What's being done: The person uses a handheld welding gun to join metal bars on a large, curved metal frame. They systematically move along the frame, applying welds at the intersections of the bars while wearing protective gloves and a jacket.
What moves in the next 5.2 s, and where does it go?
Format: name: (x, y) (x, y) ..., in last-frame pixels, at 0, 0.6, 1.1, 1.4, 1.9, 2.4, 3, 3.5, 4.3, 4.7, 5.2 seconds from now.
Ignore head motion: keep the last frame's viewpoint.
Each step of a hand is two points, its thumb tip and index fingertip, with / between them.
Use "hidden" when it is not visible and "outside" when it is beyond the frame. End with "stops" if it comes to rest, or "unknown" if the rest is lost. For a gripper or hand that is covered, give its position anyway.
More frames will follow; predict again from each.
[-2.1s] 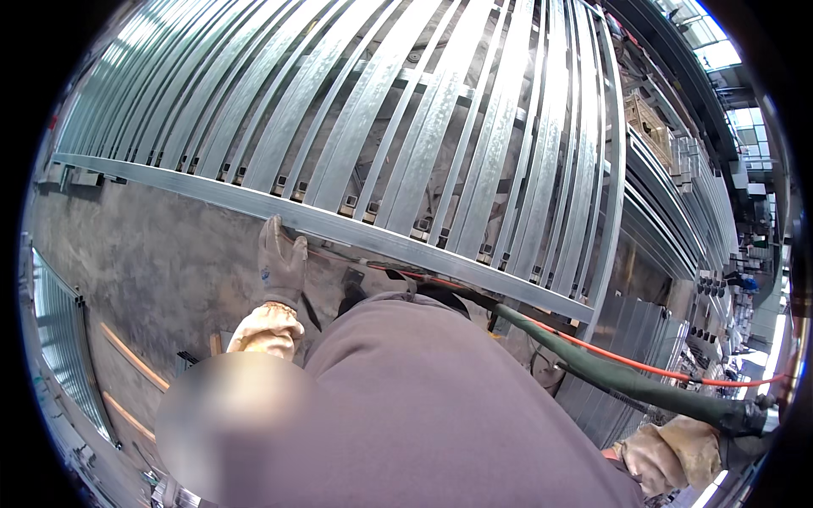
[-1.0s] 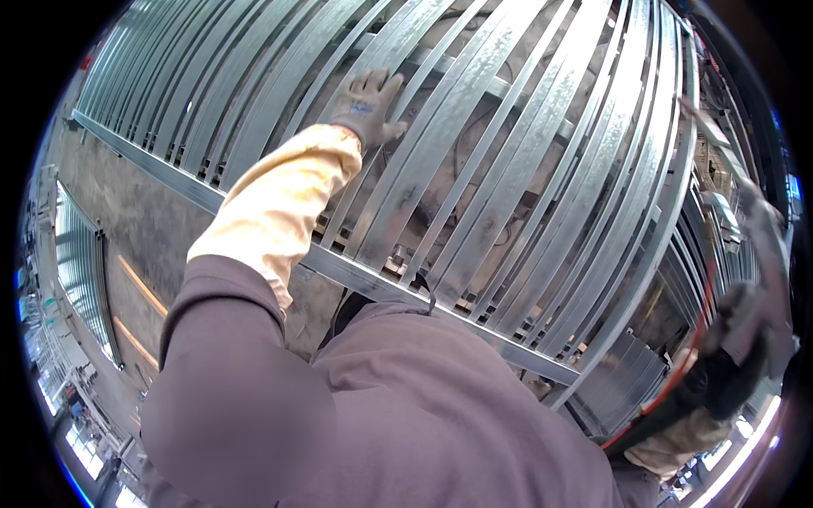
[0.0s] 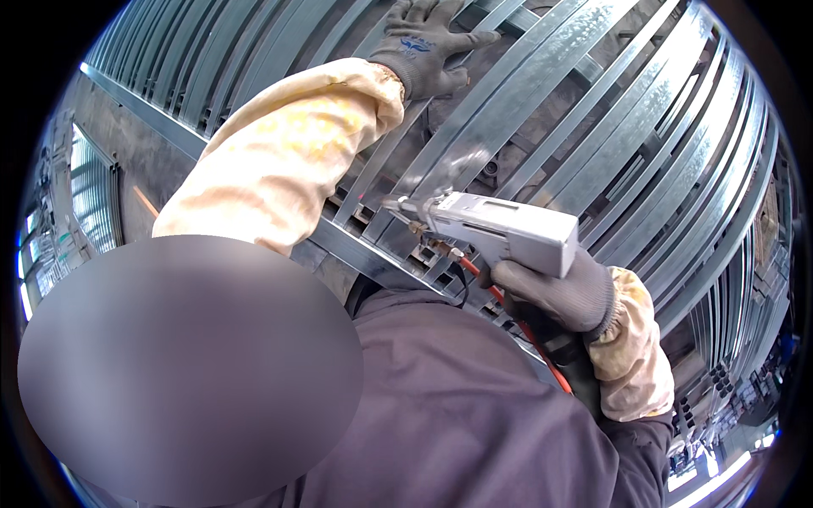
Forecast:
silver handheld welding gun with hose: (502, 231) (432, 208) (433, 212) (435, 212) (441, 215) (448, 219) (454, 226) (461, 237) (459, 243) (455, 247) (526, 280)
left hand: (459, 65)/(495, 36) (471, 77)/(498, 42) (470, 72)/(497, 36) unknown
right hand: (492, 274)/(481, 233) (428, 239)/(414, 209) (429, 241)/(416, 215) (430, 241)/(422, 234) (438, 249)/(428, 241) (444, 256)/(428, 221) (450, 261)/(436, 228) (453, 275)/(444, 241) (453, 284)/(440, 249) (450, 290)/(440, 264) (523, 322)/(512, 279)

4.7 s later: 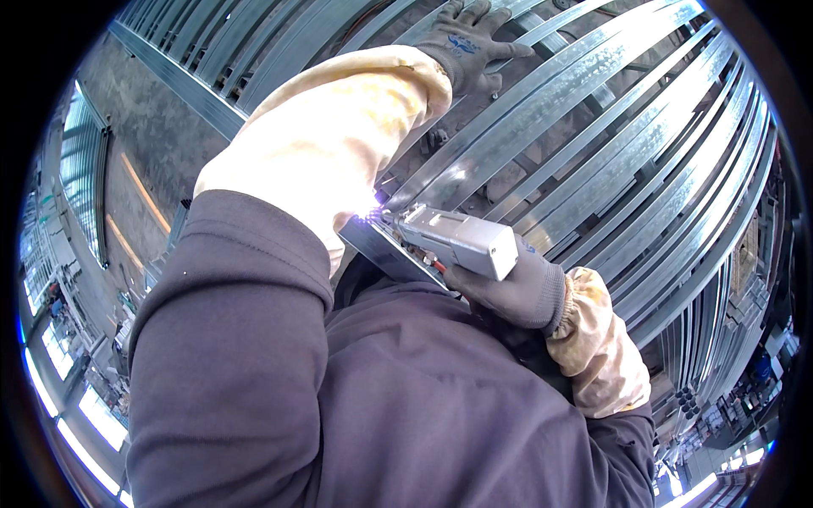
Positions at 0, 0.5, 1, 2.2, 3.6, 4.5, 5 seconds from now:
silver handheld welding gun with hose: (459, 239) (521, 276) (504, 260) (479, 235) (500, 253) (506, 261) (512, 266)
left hand: (500, 79)/(521, 49) (500, 78)/(519, 44) (510, 115)/(517, 55) (514, 119)/(524, 59) unknown
right hand: (452, 278)/(441, 254) (517, 315)/(506, 275) (496, 294)/(481, 255) (478, 265)/(461, 245) (496, 282)/(481, 254) (505, 290)/(491, 263) (511, 296)/(496, 285)

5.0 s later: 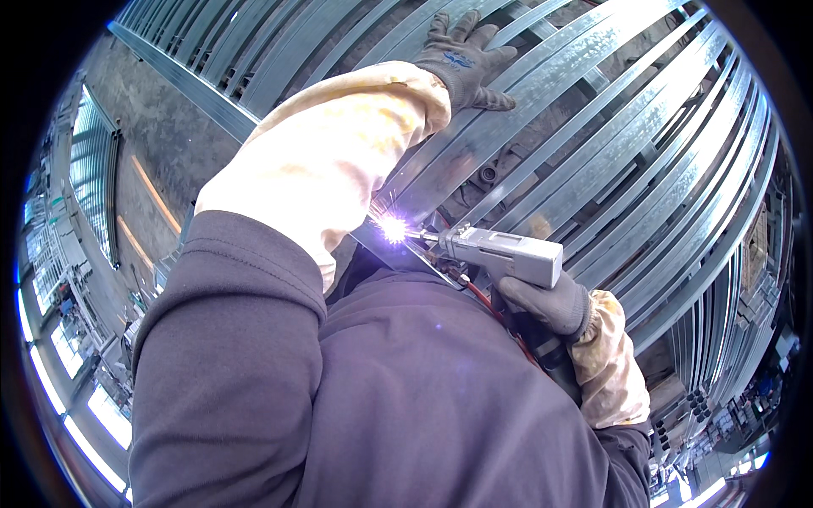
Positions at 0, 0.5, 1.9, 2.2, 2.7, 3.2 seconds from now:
silver handheld welding gun with hose: (504, 254) (511, 259) (509, 247) (485, 233) stops
right hand: (503, 285)/(490, 275) (508, 291)/(495, 267) (506, 282)/(488, 244) (478, 268)/(464, 237) stops

